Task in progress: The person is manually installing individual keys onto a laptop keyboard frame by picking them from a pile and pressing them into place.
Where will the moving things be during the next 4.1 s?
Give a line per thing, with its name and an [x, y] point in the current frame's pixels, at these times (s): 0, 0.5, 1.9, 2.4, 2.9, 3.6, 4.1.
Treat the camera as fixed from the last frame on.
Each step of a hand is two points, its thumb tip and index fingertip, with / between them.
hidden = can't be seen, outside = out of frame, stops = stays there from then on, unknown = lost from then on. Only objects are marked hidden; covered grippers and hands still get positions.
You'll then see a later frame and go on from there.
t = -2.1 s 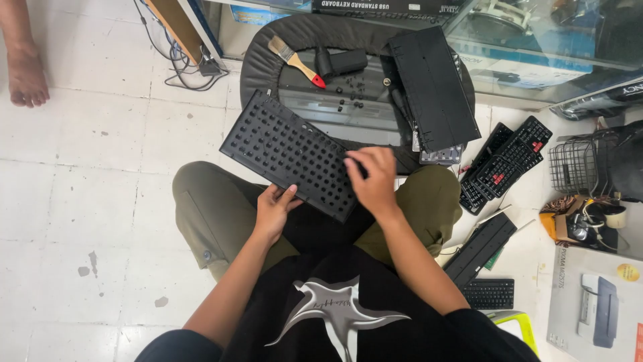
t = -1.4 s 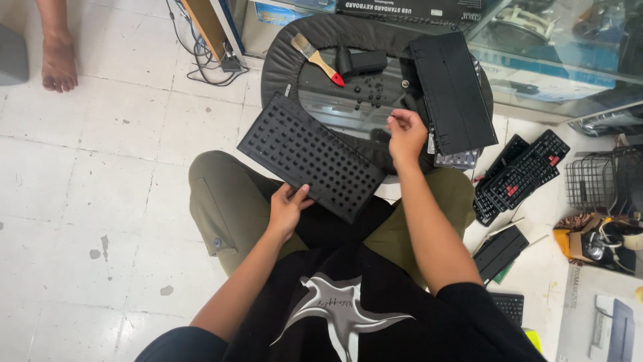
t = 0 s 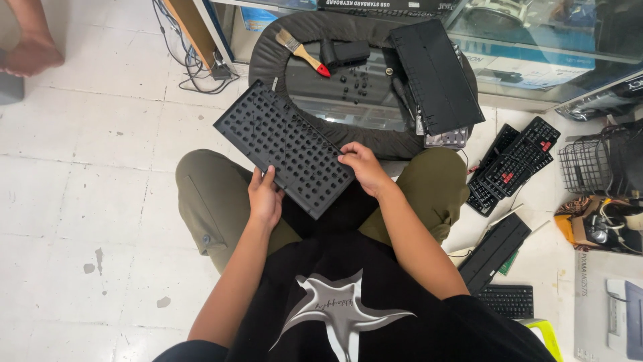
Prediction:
black compact keyboard: [286, 150] [284, 162] [320, 216] [333, 204] [327, 147] [335, 154] [335, 158]
left hand: [271, 164]/[264, 156] [266, 164]/[261, 158] [313, 196]/[340, 207] [255, 187]/[287, 188] [266, 151]/[269, 146] [294, 170]/[278, 146] [300, 175]/[291, 147]
right hand: [339, 158]/[340, 151] [336, 177]/[334, 163] [394, 156]/[390, 155] [417, 164]/[415, 162] [404, 133]/[404, 123] [367, 156]/[385, 136] [281, 159]/[280, 148]

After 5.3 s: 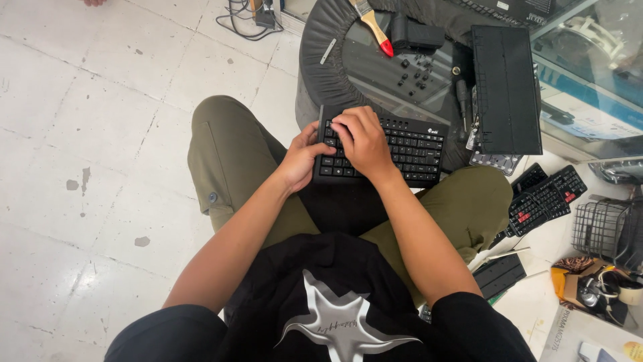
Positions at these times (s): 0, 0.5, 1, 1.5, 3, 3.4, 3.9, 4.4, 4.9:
black compact keyboard: [382, 148] [378, 142] [380, 128] [379, 128] [385, 155] [356, 173] [356, 166] [359, 164] [366, 167]
left hand: [335, 151]/[334, 124] [319, 121]/[324, 109] [320, 116]/[323, 105] [320, 120]/[320, 108] [385, 124]/[393, 103] [343, 137]/[339, 112] [346, 130]/[337, 116] [348, 139]/[345, 122] [362, 148]/[362, 121]
right hand: [334, 124]/[335, 122] [341, 137]/[341, 125] [337, 153]/[343, 120] [323, 147]/[329, 127] [396, 114]/[398, 101] [351, 133]/[355, 103] [348, 121]/[348, 96] [344, 120]/[351, 97] [357, 122]/[367, 106]

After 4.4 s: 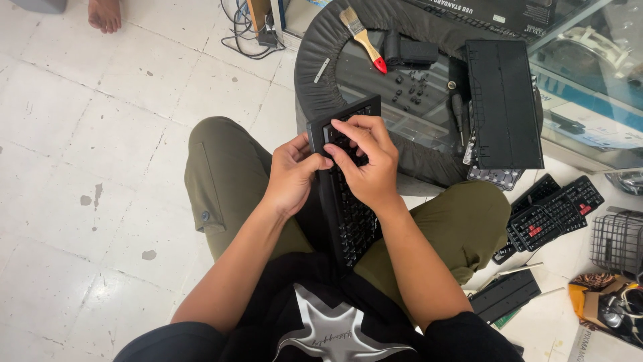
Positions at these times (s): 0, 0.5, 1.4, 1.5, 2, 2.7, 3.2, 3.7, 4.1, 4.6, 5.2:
black keycap: hidden hidden hidden hidden hidden [343, 133] [379, 142] hidden hidden hidden hidden
black keycap: hidden hidden hidden hidden hidden hidden hidden hidden [346, 133] [386, 140] hidden
left hand: [335, 161]/[332, 143] [348, 170]/[347, 144] [350, 163]/[344, 141] [343, 161]/[337, 137] [327, 163]/[328, 140] [339, 170]/[338, 157] [330, 170]/[326, 151] [332, 180]/[332, 153] [335, 186]/[339, 160] [339, 180]/[339, 158] [330, 173]/[330, 102]
right hand: [329, 143]/[335, 120] [341, 145]/[350, 130] [333, 145]/[347, 144] [346, 142]/[363, 145] [346, 136]/[344, 119] [341, 143]/[350, 129] [389, 140]/[388, 138] [339, 138]/[352, 126] [337, 143]/[353, 125] [389, 139]/[391, 135] [342, 135]/[358, 118]

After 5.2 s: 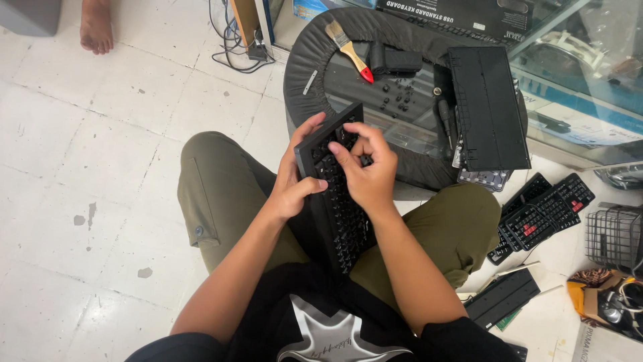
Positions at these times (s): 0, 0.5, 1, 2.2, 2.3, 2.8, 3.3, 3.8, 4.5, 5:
black compact keyboard: [338, 191] [340, 192] [345, 190] [353, 194] [351, 191] [330, 185] [304, 188] stops
black keycap: hidden hidden hidden hidden hidden hidden hidden hidden [298, 130] [331, 119]
left hand: [321, 182]/[317, 113] [319, 187]/[332, 113] [335, 191]/[334, 118] [351, 196]/[338, 118] [348, 190]/[336, 116] [298, 165]/[307, 146] [262, 141]/[284, 143] [252, 155]/[280, 109] [256, 166]/[284, 111] [237, 155]/[283, 116]
right hand: [331, 144]/[346, 128] [337, 144]/[351, 133] [343, 151]/[355, 139] [358, 151]/[368, 146] [352, 154]/[365, 160] [402, 132]/[403, 119] [374, 124]/[382, 114] [293, 134]/[301, 118] [292, 131]/[299, 124] [337, 117]/[330, 112]

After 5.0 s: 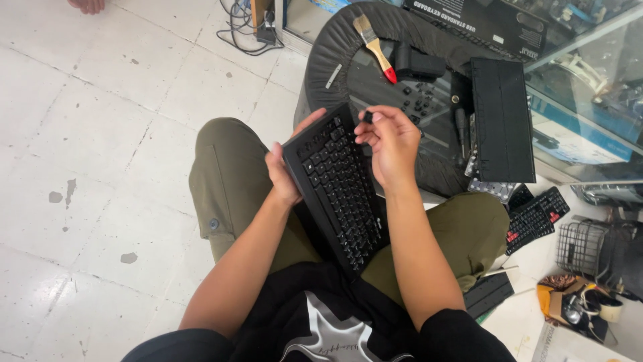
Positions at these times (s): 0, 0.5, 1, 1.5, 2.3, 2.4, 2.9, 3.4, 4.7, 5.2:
left hand: [275, 147]/[319, 110] [277, 153]/[317, 106] [301, 177]/[312, 101] [312, 180]/[322, 107] [310, 175]/[318, 104] [313, 179]/[323, 104] [294, 156]/[310, 107] [301, 130]/[306, 133] [306, 139]/[308, 143] [309, 136]/[300, 137]
right hand: [375, 116]/[368, 110] [334, 124]/[340, 114] [334, 120]/[343, 119] [334, 122]/[341, 123] [338, 121]/[345, 119] [354, 120]/[354, 115] [360, 116]/[359, 112] [402, 125]/[405, 116] [329, 156]/[324, 141] [325, 159]/[321, 144]

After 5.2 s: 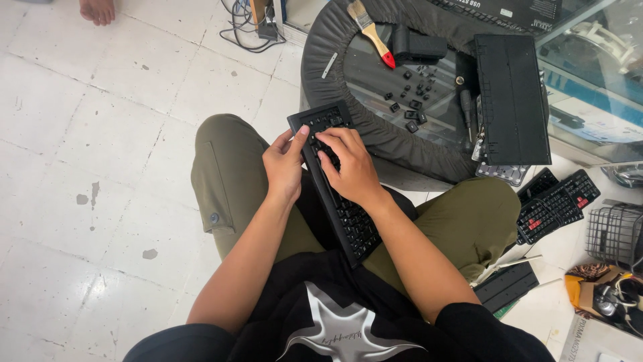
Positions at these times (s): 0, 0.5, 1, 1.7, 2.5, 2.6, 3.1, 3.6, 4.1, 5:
black keycap: hidden hidden [323, 144] [397, 118] [397, 109] [397, 109] [397, 109] [397, 109] hidden hidden
left hand: [305, 129]/[298, 130] [311, 128]/[311, 125] [309, 129]/[308, 126] [316, 135]/[313, 126] [313, 136]/[314, 137] [313, 135]/[312, 135] [314, 134]/[317, 136] [313, 136]/[323, 143] [312, 131]/[327, 139] [307, 142]/[325, 142]
right hand: [321, 151]/[315, 136] [320, 144]/[317, 130] [319, 149]/[323, 141] [390, 115]/[395, 107] [320, 135]/[323, 132] [323, 135]/[325, 136] [348, 127]/[334, 124] [325, 126]/[329, 130] [380, 102]/[375, 110] [359, 118]/[360, 112]

